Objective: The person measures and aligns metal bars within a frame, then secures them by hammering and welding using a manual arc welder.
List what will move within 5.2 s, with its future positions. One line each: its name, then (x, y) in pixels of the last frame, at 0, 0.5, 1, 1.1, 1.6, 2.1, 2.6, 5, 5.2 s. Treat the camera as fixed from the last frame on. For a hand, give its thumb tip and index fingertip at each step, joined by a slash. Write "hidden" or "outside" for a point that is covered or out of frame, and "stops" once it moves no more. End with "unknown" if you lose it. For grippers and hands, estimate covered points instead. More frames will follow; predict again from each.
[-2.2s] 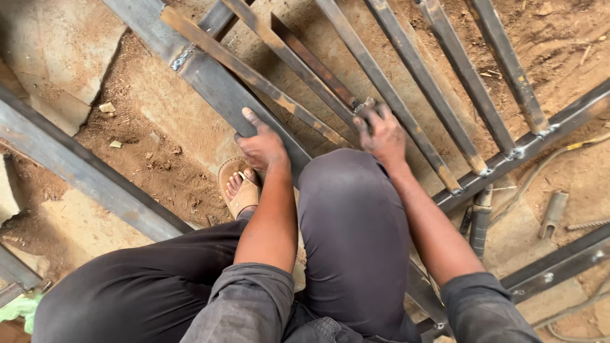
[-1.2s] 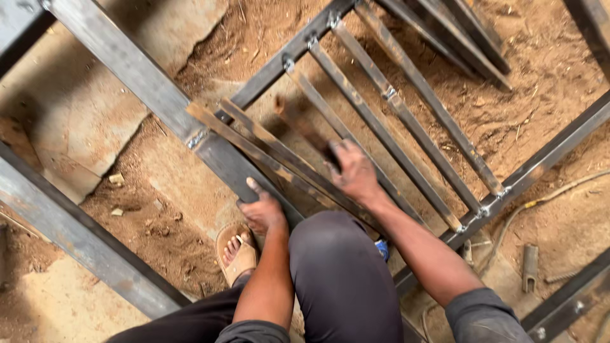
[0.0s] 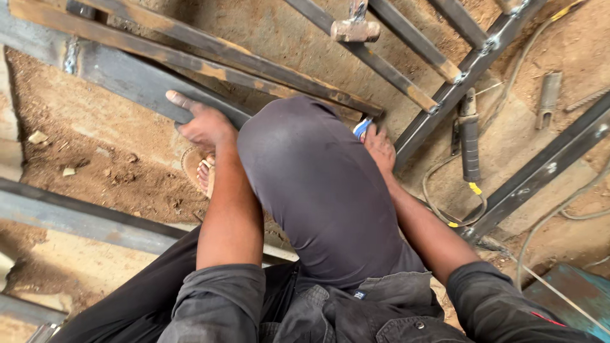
blue and white tape measure: (363, 130) (333, 96) (78, 11) (141, 82) (176, 92) (121, 154) (56, 138) hidden (53, 148)
rusty square steel bar: (229, 54) (229, 54) (229, 54) (229, 54) (229, 54) (229, 54) (234, 50) (293, 55) (292, 52)
left hand: (173, 94)/(194, 118) (135, 68)/(106, 66) unknown
right hand: (362, 140)/(373, 134) (347, 100)/(339, 62) outside/(124, 2) (175, 46)/(160, 40) (204, 99)/(203, 78) (266, 46)/(263, 21) (264, 74)/(271, 61) (283, 58)/(300, 62) (288, 51)/(304, 49)

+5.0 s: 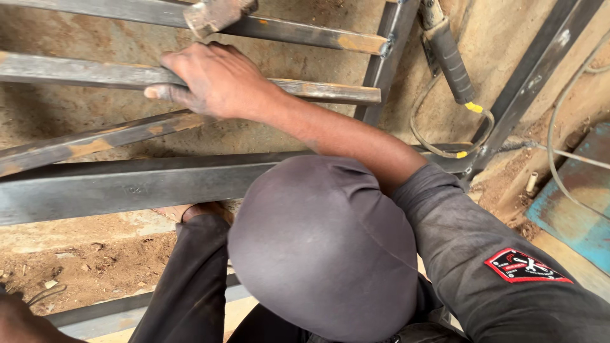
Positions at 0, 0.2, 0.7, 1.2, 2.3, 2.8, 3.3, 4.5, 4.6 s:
blue and white tape measure: hidden (3, 293) outside outside outside outside outside (24, 294) (21, 288)
rusty square steel bar: (167, 79) (163, 76) (165, 82) (177, 72) (174, 50) (169, 57) (174, 59) (168, 67) (170, 71)
left hand: outside outside/(3, 289) outside/(3, 293) outside outside outside outside (6, 291)/(22, 288) (4, 283)/(16, 277)
right hand: (150, 97)/(181, 82) (149, 85)/(175, 63) (150, 111)/(170, 80) (148, 111)/(164, 82) (150, 84)/(157, 63) (141, 99)/(151, 74) (139, 96)/(156, 78) (164, 90)/(158, 48) (167, 91)/(155, 47)

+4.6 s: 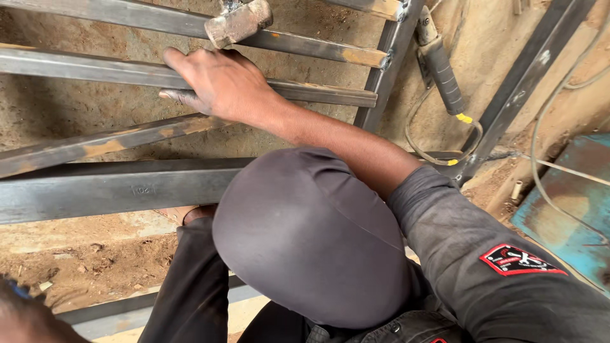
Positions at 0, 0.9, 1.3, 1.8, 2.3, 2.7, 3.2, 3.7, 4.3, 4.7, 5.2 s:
blue and white tape measure: (17, 291) outside outside outside outside outside outside outside outside outside (10, 276)
rusty square steel bar: (176, 78) (131, 80) (117, 79) (110, 99) (120, 97) (119, 94) stops
left hand: (1, 285)/(12, 280) outside outside outside outside outside outside outside outside outside outside
right hand: (178, 99)/(170, 58) (141, 102)/(132, 62) (109, 96)/(108, 71) (105, 114)/(95, 90) (108, 109)/(104, 89) (109, 107)/(105, 86) (109, 107)/(103, 85) stops

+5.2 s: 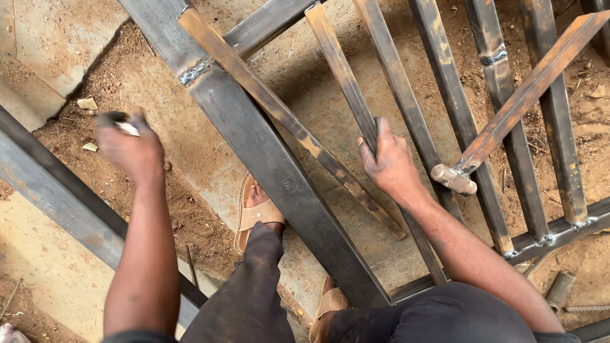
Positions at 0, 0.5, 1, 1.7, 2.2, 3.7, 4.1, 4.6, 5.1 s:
blue and white tape measure: (126, 129) (151, 144) stops
rusty square steel bar: (376, 144) (375, 144) (374, 142) (369, 135) (367, 136) (370, 128) (371, 119) stops
welding electrode holder with cable: hidden hidden hidden (550, 312) (550, 312) (409, 98) (379, 82) (385, 79) (384, 75)
left hand: (141, 112)/(123, 117) (308, 78)/(294, 18) (322, 71)/(320, 16) (347, 55)/(323, 70) (331, 58)/(345, 76) (345, 63)/(354, 75) (354, 70)/(357, 77) (353, 66)/(356, 78) (350, 65)/(356, 78)
right hand: (361, 141)/(374, 131) (361, 143)/(374, 134) (362, 142)/(376, 134) (364, 146)/(381, 119) (371, 149)/(379, 120) (412, 99)/(414, 86) (383, 83)/(387, 76) (379, 79)/(389, 78) (377, 77)/(385, 75)

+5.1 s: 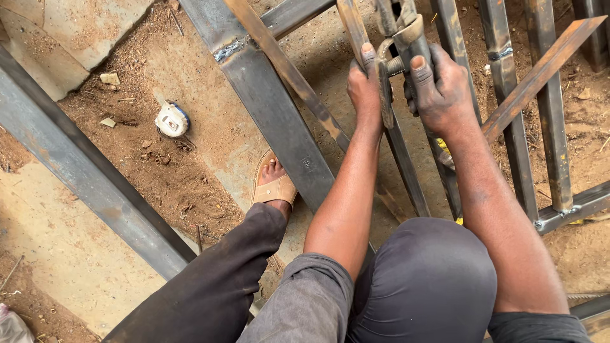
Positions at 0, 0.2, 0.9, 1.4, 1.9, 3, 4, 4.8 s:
blue and white tape measure: (173, 120) (173, 120) (173, 120) (173, 120) (173, 120) (173, 120) (267, 68) (386, 319)
rusty square steel bar: (384, 103) (385, 105) (386, 106) (385, 106) (386, 108) (354, 125) (312, 114) (312, 114)
welding electrode holder with cable: (416, 57) (417, 56) (417, 55) (415, 56) (421, 56) (479, 281) (576, 321) hidden
left hand: (370, 55)/(373, 68) (374, 55)/(374, 68) (379, 55)/(373, 72) (373, 49)/(373, 66) (372, 51)/(374, 67) (352, 45)/(359, 59) (307, 75)/(291, 67) (461, 269)/(457, 252)
right hand: (410, 59)/(411, 60) (418, 55)/(412, 61) (415, 57)/(410, 63) (410, 53)/(412, 59) (429, 59)/(417, 55) (474, 310)/(487, 325) (518, 277)/(551, 263) (392, 313)/(387, 304)

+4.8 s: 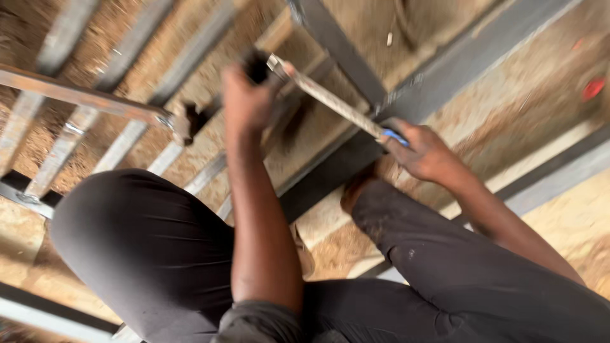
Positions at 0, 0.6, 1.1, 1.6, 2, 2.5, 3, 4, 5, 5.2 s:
small sledge hammer with rusty metal handle: (81, 97) (81, 97) (81, 97) (81, 97) (79, 98) (173, 128) (243, 150) (253, 111) (241, 111) (256, 112)
blue and white tape measure: (396, 138) (383, 160) (388, 164) (419, 152) (413, 153) (423, 160) stops
rusty square steel bar: (257, 122) (250, 133) (247, 139) (253, 124) (253, 124) (245, 128) (237, 134) (242, 135) (237, 129) (240, 116)
left hand: (294, 66)/(279, 66) (292, 81)/(263, 78) (296, 88)/(272, 89) (65, 69)/(69, 70) (135, 108)/(129, 101) (258, 112)/(235, 112) (305, 133)/(283, 130) (290, 83)/(269, 65) (281, 103)/(256, 70) (285, 112)/(271, 82)
right hand: (382, 137)/(382, 129) (366, 144)/(373, 146) (364, 148)/(367, 151) (406, 144)/(421, 134) (399, 147)/(407, 140) (247, 138)/(246, 120) (243, 158)/(239, 139) (242, 147)/(244, 135) (236, 142)/(241, 135) (240, 142)/(241, 129)

